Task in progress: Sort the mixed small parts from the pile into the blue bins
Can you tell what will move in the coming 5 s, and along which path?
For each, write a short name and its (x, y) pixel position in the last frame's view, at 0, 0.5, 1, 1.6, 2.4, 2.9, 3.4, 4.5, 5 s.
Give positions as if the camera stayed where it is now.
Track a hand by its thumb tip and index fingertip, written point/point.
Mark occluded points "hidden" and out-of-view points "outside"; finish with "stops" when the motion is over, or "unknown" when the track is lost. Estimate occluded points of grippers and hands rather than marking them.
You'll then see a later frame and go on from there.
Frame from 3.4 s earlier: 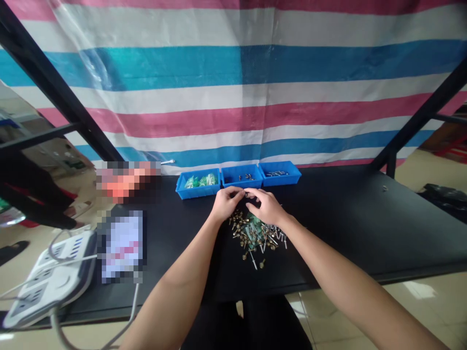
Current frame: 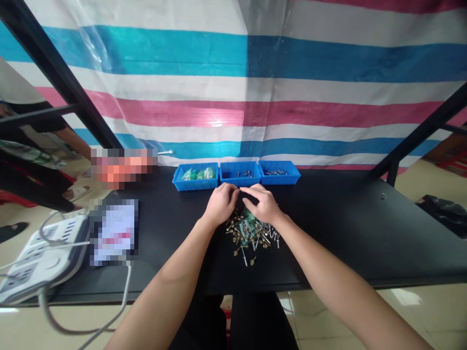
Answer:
small brass metal part: (239, 190) (240, 186) (258, 169) hidden hidden hidden hidden hidden hidden
small brass metal part: hidden hidden hidden hidden hidden hidden (237, 191) (240, 188) (262, 166)
left hand: (237, 191)/(238, 192) (228, 185)/(229, 181) (224, 189)/(225, 186) (224, 194)/(229, 192) (231, 202)/(233, 204) (225, 188)/(230, 186) (236, 193)/(237, 191) (235, 194)/(233, 190) (229, 192)/(229, 189)
right hand: (245, 199)/(238, 189) (248, 200)/(240, 184) (259, 194)/(257, 169) (253, 196)/(254, 173) (254, 194)/(252, 177) (252, 194)/(246, 185) (246, 207)/(236, 189) (247, 201)/(239, 186) (259, 192)/(262, 165)

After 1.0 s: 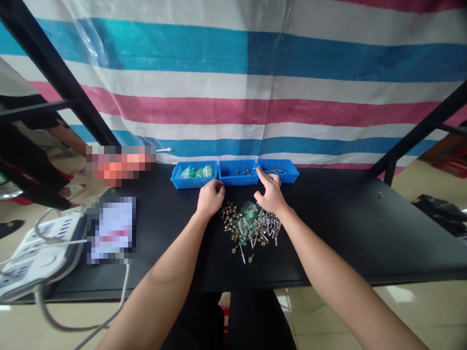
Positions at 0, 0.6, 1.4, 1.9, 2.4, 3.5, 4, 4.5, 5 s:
small brass metal part: hidden hidden hidden hidden (235, 190) (238, 187) (260, 164) hidden hidden
left hand: (222, 187)/(224, 185) (222, 192)/(228, 190) (229, 200)/(232, 202) (224, 187)/(229, 184) (234, 192)/(236, 190) (233, 193)/(232, 189) (228, 191)/(228, 187) (227, 191)/(228, 189) (231, 199)/(230, 202)
right hand: (258, 192)/(255, 167) (252, 194)/(252, 172) (252, 192)/(250, 176) (251, 193)/(245, 183) (244, 206)/(235, 187) (246, 199)/(238, 185) (258, 190)/(261, 163) (256, 191)/(256, 167) (252, 189)/(247, 180)

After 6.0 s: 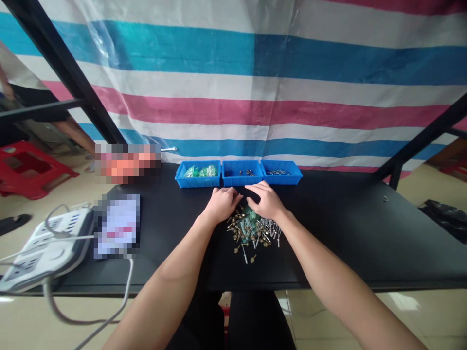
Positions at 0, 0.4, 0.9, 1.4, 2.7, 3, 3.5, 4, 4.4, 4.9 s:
left hand: (241, 195)/(237, 199) (245, 195)/(240, 197) (245, 194)/(238, 197) (243, 192)/(238, 196) (234, 194)/(234, 195) (241, 202)/(239, 202) (241, 202)/(241, 205) (242, 198)/(239, 203) (243, 197)/(240, 201) (237, 183)/(235, 197)
right hand: (249, 198)/(243, 187) (246, 205)/(238, 189) (247, 205)/(238, 191) (246, 205)/(237, 191) (248, 192)/(254, 171) (248, 194)/(246, 192) (246, 203)/(245, 204) (246, 201)/(245, 203) (245, 202)/(245, 202) (245, 199)/(240, 194)

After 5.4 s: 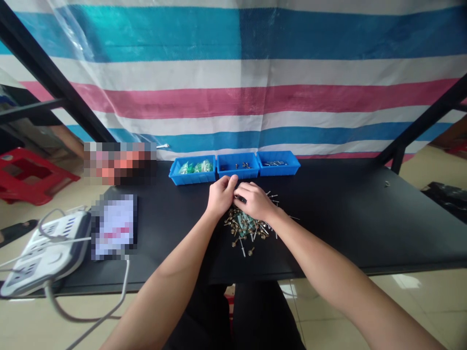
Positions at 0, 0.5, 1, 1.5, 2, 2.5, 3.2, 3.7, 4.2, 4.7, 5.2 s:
small brass metal part: hidden (241, 182) (240, 181) (236, 180) (235, 179) (242, 170) hidden hidden hidden hidden hidden
left hand: (236, 176)/(235, 189) (240, 183)/(241, 184) (239, 184)/(238, 181) (237, 182)/(236, 182) (235, 181)/(234, 178) (231, 180)/(230, 178) (229, 181)/(229, 179) (228, 183)/(230, 180) (237, 199)/(236, 196) (238, 196)/(236, 196) (238, 196)/(241, 193)
right hand: (233, 197)/(235, 200) (243, 184)/(244, 189) (243, 186)/(239, 176) (241, 192)/(234, 180) (241, 195)/(233, 179) (248, 188)/(240, 170) (252, 188)/(252, 165) (252, 186)/(252, 164) (254, 182)/(250, 170) stops

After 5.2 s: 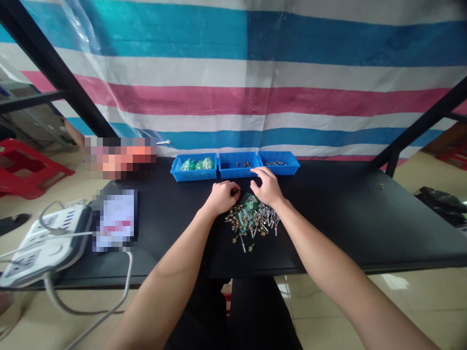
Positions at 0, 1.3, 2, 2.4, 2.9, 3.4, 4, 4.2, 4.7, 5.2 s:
left hand: (238, 194)/(241, 192) (237, 184)/(233, 175) (237, 188)/(231, 167) (230, 183)/(224, 167) (230, 184)/(224, 168) (234, 189)/(234, 185) (229, 188)/(235, 188) (228, 192)/(235, 192) (225, 192)/(227, 193) (231, 193)/(231, 195)
right hand: (253, 181)/(248, 170) (243, 194)/(233, 179) (242, 192)/(234, 183) (250, 184)/(250, 160) (249, 187)/(252, 160) (250, 185)/(255, 160) (249, 184)/(247, 177) (251, 182)/(248, 183) (251, 183)/(249, 187) (250, 184)/(247, 188)

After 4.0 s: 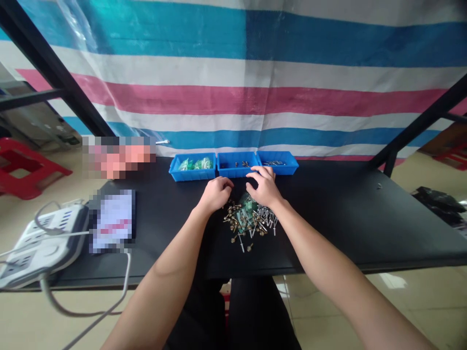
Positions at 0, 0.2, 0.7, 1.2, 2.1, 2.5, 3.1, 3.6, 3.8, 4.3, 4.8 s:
small brass metal part: hidden hidden hidden hidden (237, 181) (235, 180) (239, 175) (256, 155) hidden hidden hidden
left hand: (228, 187)/(234, 188) (227, 192)/(233, 191) (223, 192)/(225, 193) (230, 192)/(230, 195) (235, 183)/(238, 180) (236, 184)/(233, 179) (228, 181)/(226, 175) (224, 182)/(225, 179) (225, 184)/(226, 182) (235, 191)/(232, 192) (237, 195)/(236, 194)
right hand: (248, 183)/(245, 177) (249, 182)/(247, 183) (250, 182)/(248, 187) (248, 184)/(246, 188) (243, 188)/(241, 190) (242, 194)/(233, 180) (244, 188)/(238, 173) (247, 183)/(255, 155) (245, 188)/(248, 163) (247, 182)/(247, 167) (241, 195)/(242, 199)

